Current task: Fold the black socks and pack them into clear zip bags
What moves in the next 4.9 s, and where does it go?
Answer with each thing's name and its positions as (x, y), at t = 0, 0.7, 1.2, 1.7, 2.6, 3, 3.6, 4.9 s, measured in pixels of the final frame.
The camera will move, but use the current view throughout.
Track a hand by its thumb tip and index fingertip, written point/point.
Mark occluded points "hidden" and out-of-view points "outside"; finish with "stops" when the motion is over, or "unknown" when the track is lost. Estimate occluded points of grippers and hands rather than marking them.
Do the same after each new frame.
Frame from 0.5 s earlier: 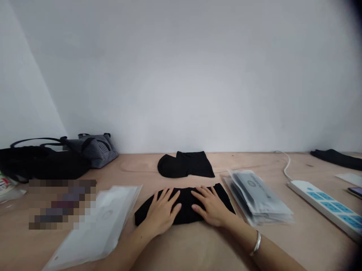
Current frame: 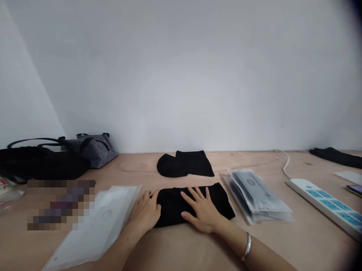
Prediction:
black sock: (186, 205) (193, 203) (198, 203) (183, 203) (186, 204) (184, 204) (188, 212) (199, 207)
left hand: (157, 203)/(160, 191) (170, 191)/(167, 178) (195, 222)/(194, 199) (155, 223)/(157, 198) (185, 220)/(189, 199) (181, 239)/(184, 198) (175, 198)/(176, 192) unknown
right hand: (183, 215)/(182, 194) (184, 204)/(183, 192) (213, 204)/(219, 183) (182, 188)/(187, 168) (201, 222)/(191, 206) (200, 214)/(190, 205) (204, 203)/(196, 196) (198, 235)/(191, 197)

